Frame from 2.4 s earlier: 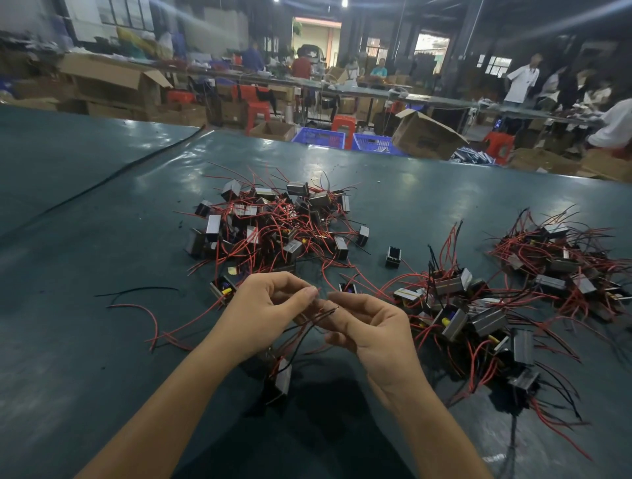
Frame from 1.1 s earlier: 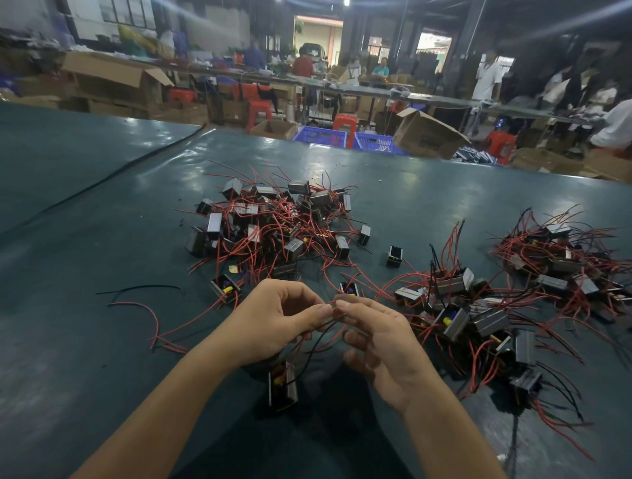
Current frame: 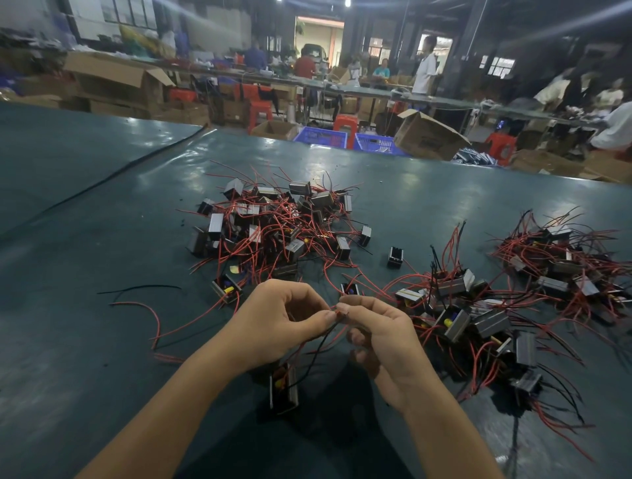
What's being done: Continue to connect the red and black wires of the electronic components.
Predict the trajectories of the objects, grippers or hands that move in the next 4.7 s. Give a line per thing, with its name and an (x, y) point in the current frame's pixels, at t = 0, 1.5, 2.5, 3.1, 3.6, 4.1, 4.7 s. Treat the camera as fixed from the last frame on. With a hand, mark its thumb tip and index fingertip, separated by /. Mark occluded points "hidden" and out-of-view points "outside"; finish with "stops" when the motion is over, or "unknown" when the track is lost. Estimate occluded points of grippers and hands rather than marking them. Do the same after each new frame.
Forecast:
pair of wired electronic components: (282, 385) (277, 380) (283, 361) (276, 375) (277, 370) (277, 370) (275, 376)
left hand: (336, 314)/(332, 319) (329, 310)/(325, 318) (325, 300)/(328, 308) (330, 316)/(327, 321) (323, 304)/(321, 312) (325, 303)/(325, 312) (327, 319)/(324, 320)
right hand: (334, 310)/(336, 305) (338, 312)/(328, 309) (333, 305)/(330, 301) (330, 307)/(330, 323) (327, 302)/(325, 302) (327, 303)/(322, 308) (326, 312)/(326, 332)

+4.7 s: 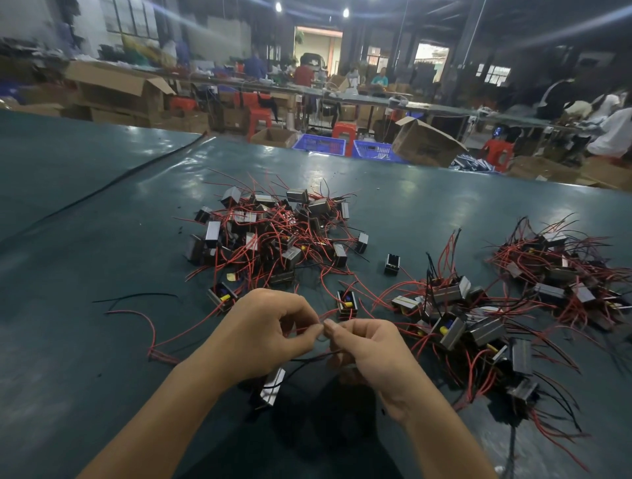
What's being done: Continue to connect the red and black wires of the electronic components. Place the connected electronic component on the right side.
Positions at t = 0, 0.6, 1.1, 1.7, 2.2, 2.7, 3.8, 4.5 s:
pair of wired electronic components: (270, 386) (267, 394) (277, 376) (279, 378) (321, 342) (472, 245) (451, 295) hidden
black and silver wired component: (347, 302) (347, 302) (347, 302) (347, 302) (347, 302) hidden (329, 318) (383, 284)
black and silver wired component: (291, 256) (291, 256) (291, 256) (291, 256) (291, 256) (291, 256) (291, 257) (298, 280)
left hand: (322, 328)/(319, 330) (324, 337)/(321, 336) (317, 313)/(317, 319) (322, 320)/(321, 324) (344, 271)/(349, 271) (496, 132)/(491, 146) (296, 256)/(281, 249) (296, 294)/(293, 273)
right hand: (321, 321)/(321, 341) (323, 331)/(332, 359) (323, 317)/(320, 319) (324, 314)/(321, 326) (399, 281)/(353, 294) (347, 308)/(342, 306) (320, 320)/(324, 317) (383, 283)/(386, 274)

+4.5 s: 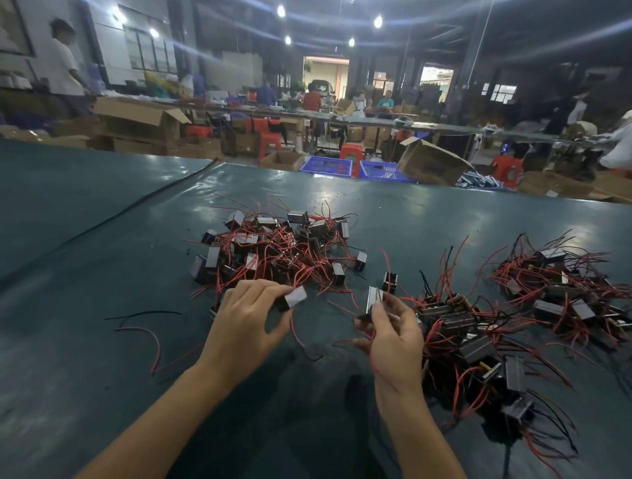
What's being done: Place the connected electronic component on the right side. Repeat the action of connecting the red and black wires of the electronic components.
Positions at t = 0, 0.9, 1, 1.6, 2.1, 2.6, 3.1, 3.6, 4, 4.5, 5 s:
black and silver wired component: (373, 302) (306, 359) (307, 360) (322, 351) (336, 360) (329, 366) (328, 367) (328, 367) (322, 368) stops
black and silver wired component: (291, 298) (305, 314) (292, 311) (273, 305) (281, 330) (273, 336) (277, 338) (294, 339) (296, 355) (298, 371) (300, 360)
left hand: (290, 312)/(288, 292) (304, 311)/(312, 313) (287, 295)/(296, 308) (260, 289)/(260, 291) (277, 306)/(271, 310) (264, 314)/(257, 303) (282, 326)/(280, 319) (292, 319)/(294, 319) (303, 326)/(304, 325) (310, 343)/(313, 341) (304, 324)/(305, 310)
right hand: (374, 301)/(377, 293) (305, 329)/(310, 308) (317, 329)/(312, 307) (319, 348)/(312, 331) (314, 345)/(328, 355) (327, 342)/(333, 351) (325, 335)/(321, 334) (332, 333)/(326, 310) (322, 328)/(318, 323) (333, 322)/(332, 323) (320, 329)/(316, 341)

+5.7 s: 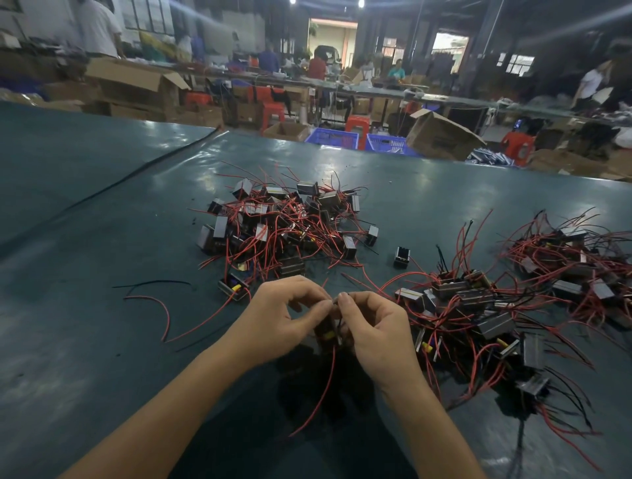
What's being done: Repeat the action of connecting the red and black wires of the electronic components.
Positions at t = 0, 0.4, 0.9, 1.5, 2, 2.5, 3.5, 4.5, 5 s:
black and silver wired component: (344, 334) (346, 333) (334, 338) (341, 344) (341, 343) (344, 353) (337, 345) (333, 360) (334, 356)
black and silver wired component: (327, 331) (329, 332) (318, 326) (310, 336) (305, 326) (305, 334) (300, 328) (300, 265) (407, 266)
left hand: (329, 303)/(334, 303) (331, 308)/(333, 305) (323, 299)/(327, 302) (334, 305)/(338, 307) (329, 296)/(335, 300) (331, 304)/(340, 309) (330, 294)/(332, 308) (290, 244)/(288, 262) (359, 232)/(360, 217)
right hand: (339, 295)/(332, 305) (343, 292)/(337, 300) (328, 300)/(326, 299) (337, 297)/(345, 285) (333, 297)/(330, 289) (336, 297)/(331, 288) (338, 292)/(334, 304) (325, 305)/(328, 321) (322, 307)/(332, 326)

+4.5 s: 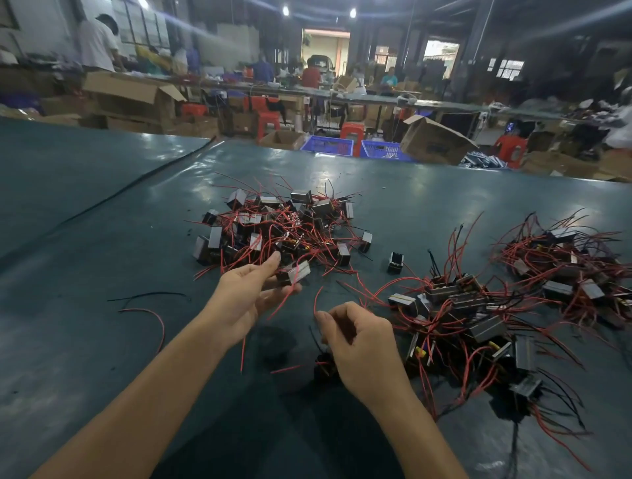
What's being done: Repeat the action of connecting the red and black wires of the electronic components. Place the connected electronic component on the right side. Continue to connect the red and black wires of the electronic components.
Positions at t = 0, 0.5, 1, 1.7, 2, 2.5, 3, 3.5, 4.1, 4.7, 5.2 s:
black and silver wired component: (327, 367) (328, 364) (326, 363) (326, 363) (325, 363) (326, 363) (326, 362) (331, 357) (315, 321) (328, 348) (315, 355)
black and silver wired component: (293, 274) (398, 272) stops
black and silver wired component: (215, 240) (215, 240) (223, 237) (170, 195) (184, 192) (265, 305) (289, 356) (294, 357) (267, 319) (264, 330) (261, 340)
left hand: (283, 253)/(281, 271) (351, 240)/(352, 224) (238, 242)/(214, 216) (172, 186)/(169, 173) (178, 162)/(181, 168) (277, 280)/(287, 279) (275, 278)/(271, 262) (316, 378)/(315, 351) (271, 292)/(276, 306) (282, 289)/(272, 312) (292, 293)/(296, 294)
right hand: (317, 312)/(321, 329) (315, 315)/(326, 333) (314, 319)/(316, 319) (313, 321)/(314, 315) (314, 320)/(313, 318) (318, 319)/(317, 319) (328, 317)/(320, 308) (344, 313)/(335, 309) (358, 303)/(348, 297) (334, 319)/(317, 320) (305, 320)/(301, 306)

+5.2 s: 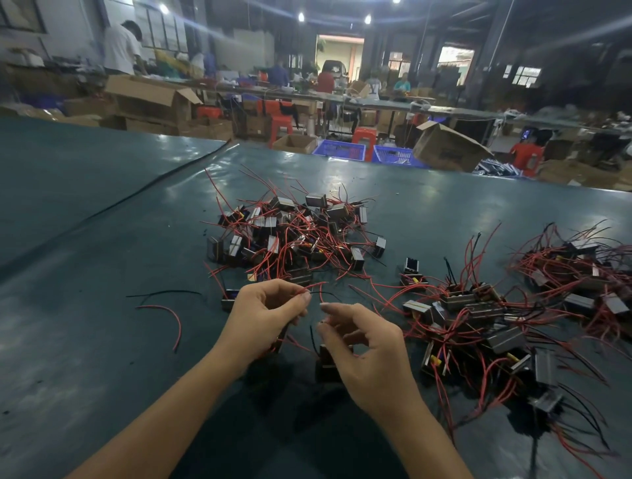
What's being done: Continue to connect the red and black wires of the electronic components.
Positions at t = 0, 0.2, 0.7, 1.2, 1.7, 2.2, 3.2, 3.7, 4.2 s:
black and silver wired component: (330, 359) (331, 358) (333, 358) (335, 358) (345, 362) (345, 363) (323, 330) (335, 347) (336, 341)
black and silver wired component: (275, 342) (275, 346) (283, 359) hidden hidden hidden hidden hidden (282, 360)
left hand: (308, 296)/(311, 298) (315, 301)/(319, 298) (324, 306)/(328, 306) (331, 313)/(337, 311) (340, 327)/(338, 314) (343, 326)/(339, 312) (329, 304)/(330, 296) (339, 323)/(341, 314) (330, 310)/(329, 302)
right hand: (320, 324)/(317, 309) (332, 316)/(328, 309) (341, 312)/(338, 303) (340, 310)/(336, 309) (346, 308)/(346, 306) (344, 308)/(345, 305) (332, 316)/(326, 315) (341, 306)/(337, 314) (331, 315)/(331, 319)

